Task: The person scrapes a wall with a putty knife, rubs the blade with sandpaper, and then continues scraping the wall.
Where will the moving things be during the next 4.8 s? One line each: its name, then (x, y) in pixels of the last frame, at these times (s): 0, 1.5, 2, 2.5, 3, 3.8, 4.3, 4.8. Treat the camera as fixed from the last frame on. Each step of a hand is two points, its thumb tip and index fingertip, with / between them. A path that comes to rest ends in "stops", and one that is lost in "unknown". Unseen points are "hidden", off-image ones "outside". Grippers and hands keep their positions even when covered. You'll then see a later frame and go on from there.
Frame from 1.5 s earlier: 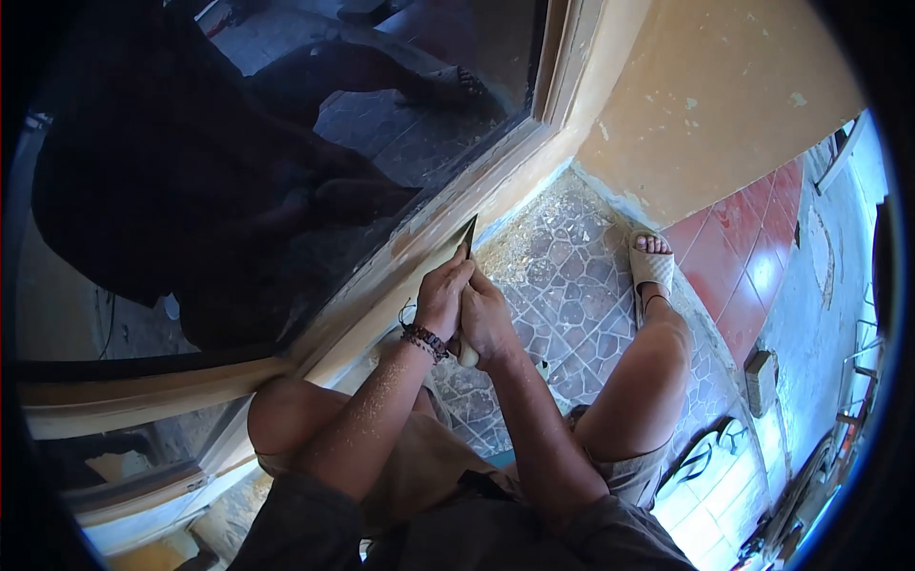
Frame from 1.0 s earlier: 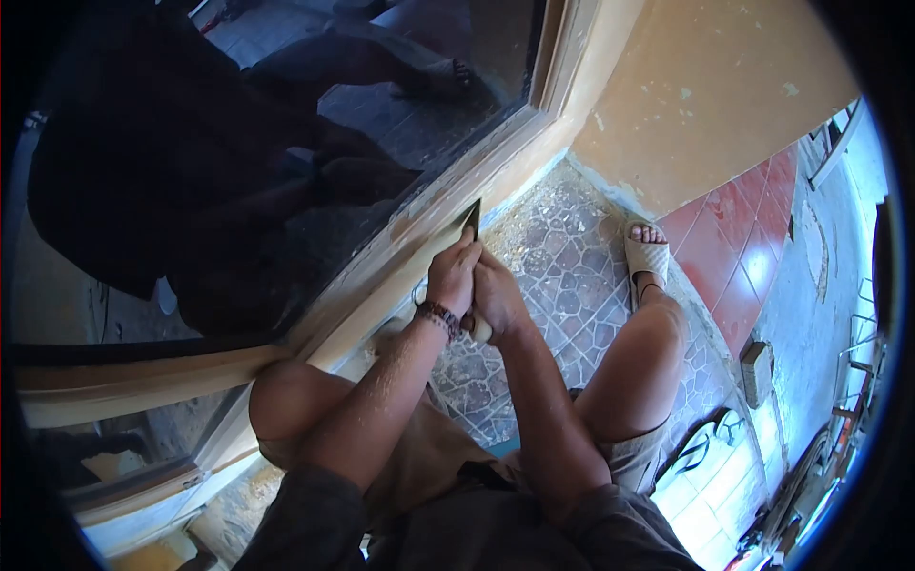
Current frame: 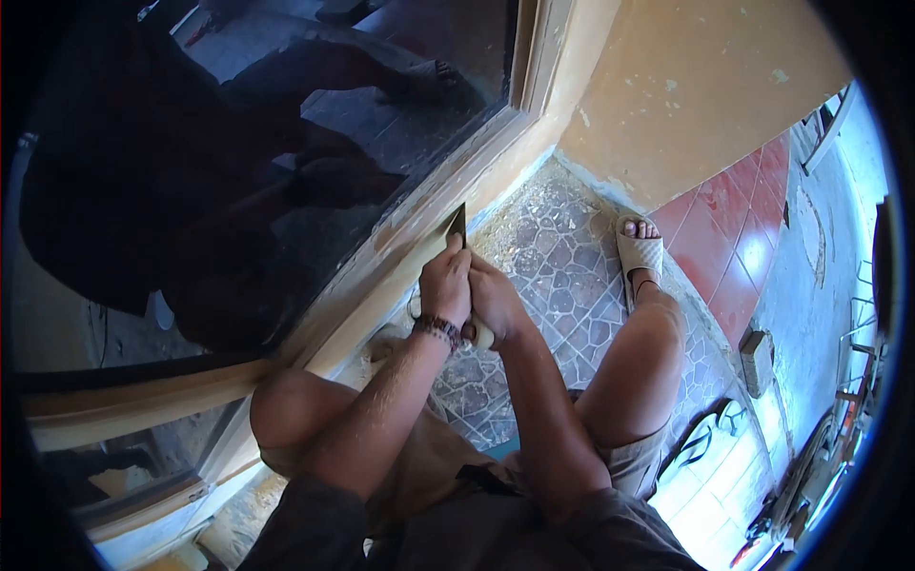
left hand: (461, 247)/(466, 248) (459, 252)/(460, 245) (461, 252)/(460, 247) (464, 255)/(465, 251) (468, 252)/(460, 246) (466, 243)/(471, 253) (476, 237)/(480, 239) (480, 238)/(473, 235)
right hand: (462, 266)/(445, 253) (457, 271)/(443, 262) (454, 266)/(438, 262) (459, 268)/(441, 261) (462, 265)/(447, 261) (462, 261)/(448, 256) (470, 249)/(455, 245) (475, 248)/(461, 249)

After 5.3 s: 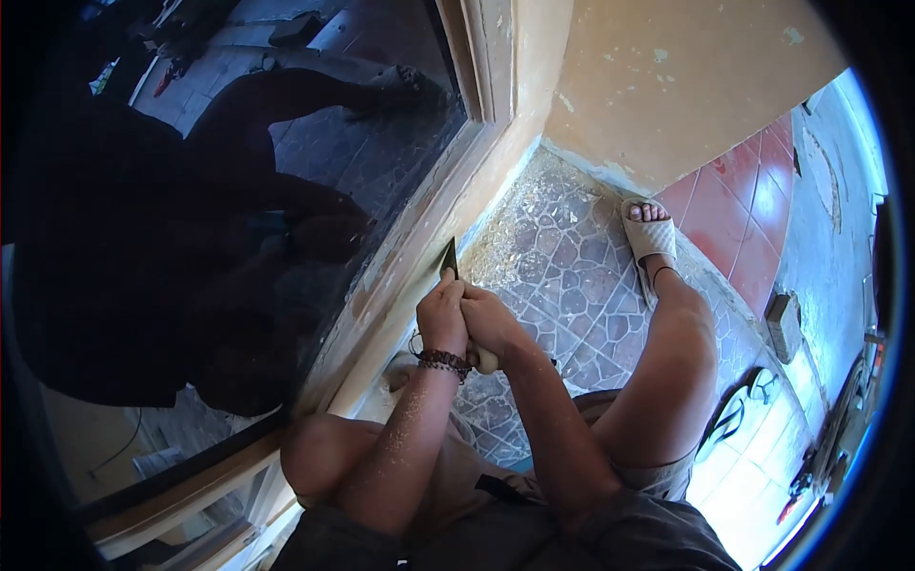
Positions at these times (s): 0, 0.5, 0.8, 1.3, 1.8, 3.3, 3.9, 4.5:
putty knife with wooden handle: (450, 263) (440, 280) (441, 285) (437, 278) (443, 267) (442, 270) (446, 266) (449, 257)
left hand: (456, 282)/(453, 274) (450, 303)/(445, 284) (450, 300)/(458, 289) (443, 296)/(439, 273) (447, 284)/(447, 263) (447, 292)/(447, 277) (455, 282)/(455, 275) (455, 272)/(452, 262)
right hand: (449, 293)/(436, 295) (449, 328)/(433, 307) (438, 328)/(421, 302) (429, 327)/(420, 299) (435, 311)/(428, 288) (434, 315)/(426, 299) (447, 313)/(431, 310) (447, 298)/(432, 295)

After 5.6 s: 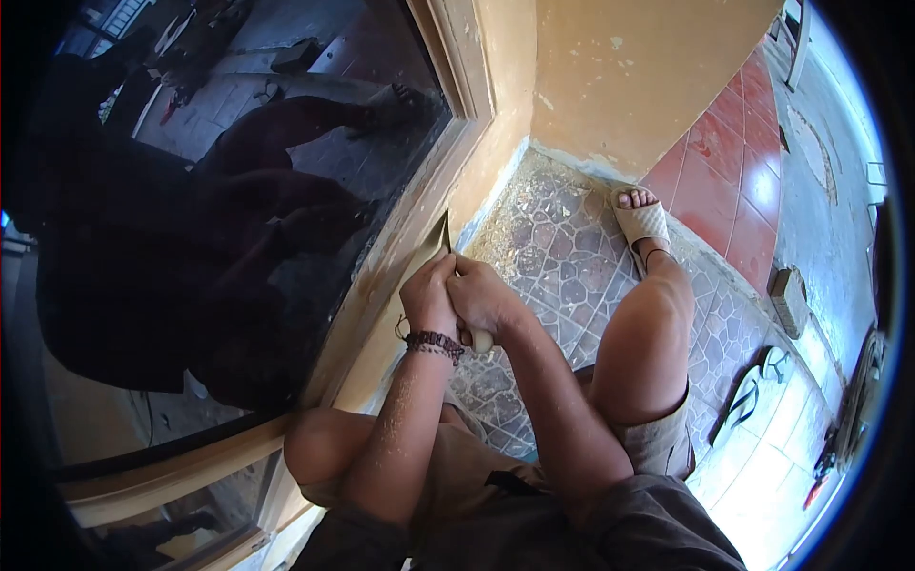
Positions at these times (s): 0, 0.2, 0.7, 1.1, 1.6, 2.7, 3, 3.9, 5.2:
putty knife with wooden handle: (446, 241) (440, 245) (443, 246) (441, 249) (436, 260) (443, 257) (445, 255) (453, 240) (461, 254)
right hand: (441, 282)/(436, 277) (441, 279)/(434, 274) (442, 286)/(434, 275) (439, 286)/(432, 280) (438, 292)/(426, 287) (447, 291)/(435, 278) (444, 292)/(441, 272) (451, 278)/(446, 264) (454, 280)/(461, 249)

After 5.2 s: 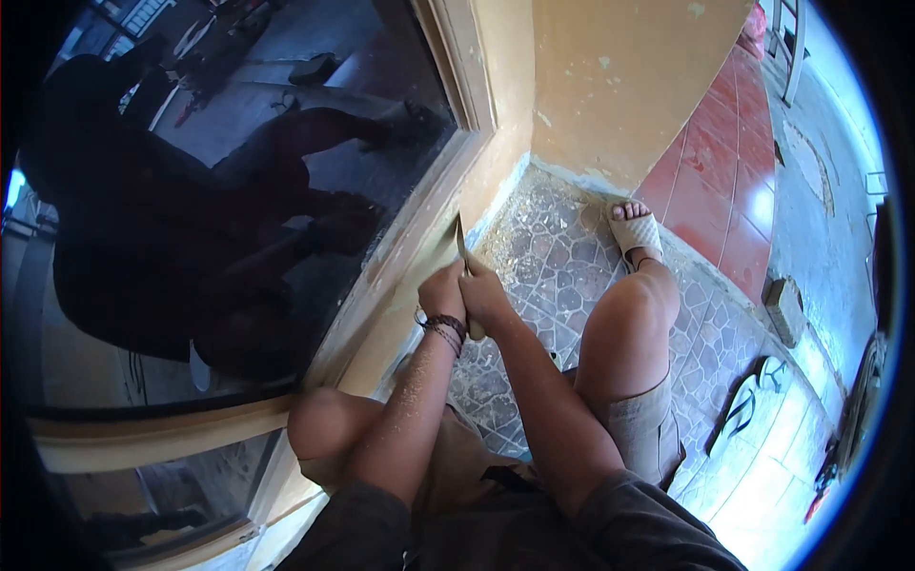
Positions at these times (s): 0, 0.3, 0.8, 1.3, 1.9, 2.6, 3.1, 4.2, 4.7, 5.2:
putty knife with wooden handle: (462, 254) (468, 278) (477, 315) (461, 308) (455, 278) (468, 248) (475, 241) (467, 258) (461, 262) (474, 244)
left hand: (458, 259)/(461, 266) (506, 325)/(496, 329) (488, 323)/(474, 332) (464, 330)/(459, 335) (461, 291)/(453, 298) (474, 257)/(466, 268) (487, 249)/(474, 259) (462, 201)/(473, 181) stops
right hand: (455, 278)/(463, 251) (495, 353)/(493, 348) (475, 356)/(480, 350) (450, 344)/(449, 350) (442, 307)/(437, 318) (447, 288)/(454, 289) (453, 277)/(459, 281) (469, 261)/(466, 293) (462, 263)/(462, 296) (476, 246)/(470, 278)

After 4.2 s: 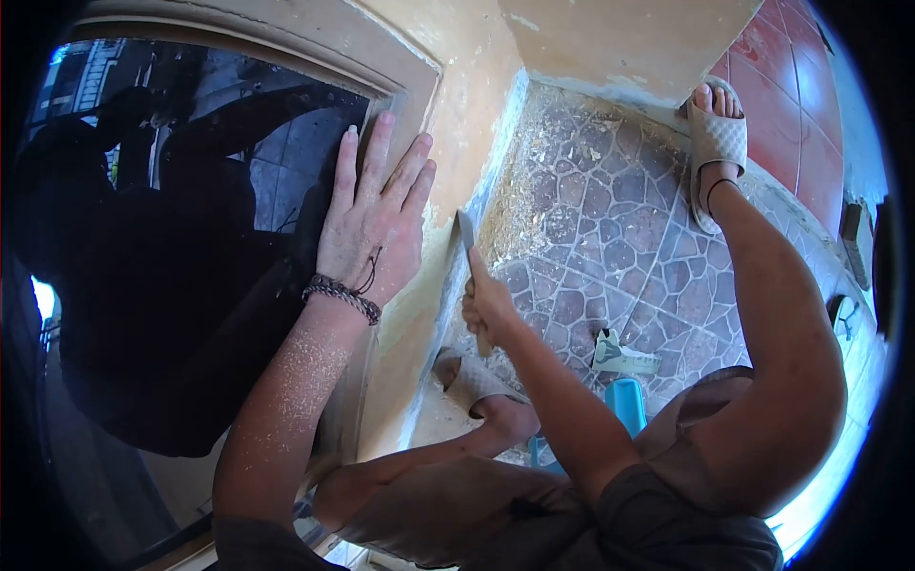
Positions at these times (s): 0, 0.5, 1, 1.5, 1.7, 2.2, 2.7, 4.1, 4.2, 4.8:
putty knife with wooden handle: (469, 247) (466, 249) (474, 226) (466, 258) (466, 242) (463, 280) (449, 255) (437, 266) (446, 240) (440, 246)
left hand: (416, 209)/(427, 166) (414, 216)/(426, 164) (414, 214)/(426, 162) (405, 209)/(421, 167) (404, 208)/(428, 170) (403, 208)/(426, 178) (412, 207)/(424, 182) (410, 205)/(424, 182) (408, 209)/(423, 188) (393, 200)/(419, 182)
right hand: (473, 251)/(479, 294) (467, 251)/(476, 293) (477, 229)/(479, 273) (469, 250)/(468, 246) (464, 239)/(469, 228) (457, 289)/(468, 269) (444, 262)/(454, 246) (434, 273)/(443, 259) (441, 253)/(450, 244) (432, 258)/(444, 245)

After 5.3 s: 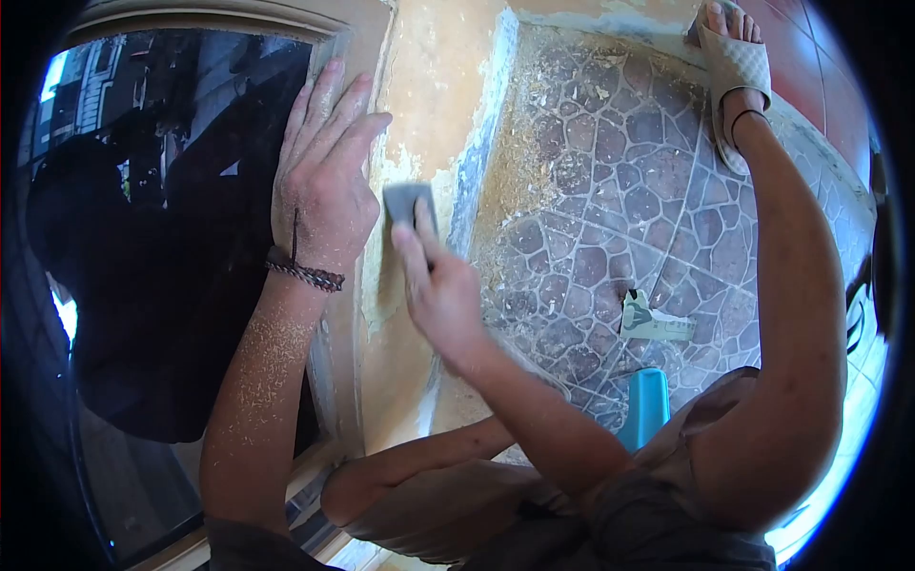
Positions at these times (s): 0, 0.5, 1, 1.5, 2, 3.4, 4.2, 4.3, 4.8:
putty knife with wooden handle: (412, 218) (409, 209) (414, 204) (418, 206) (492, 212) (439, 217) (447, 211) (449, 210) (453, 206)
left hand: (346, 143)/(378, 115) (340, 140)/(374, 103) (357, 131)/(375, 107) (358, 139)/(378, 110) (365, 150)/(374, 100) (370, 157)/(379, 117) stops
right hand: (402, 233)/(422, 211) (400, 221)/(419, 203) (410, 210)/(426, 196) (411, 221)/(435, 199) (473, 227)/(488, 206) (437, 228)/(446, 222) (443, 217)/(451, 225) (449, 214)/(456, 221) (452, 211)/(456, 223)

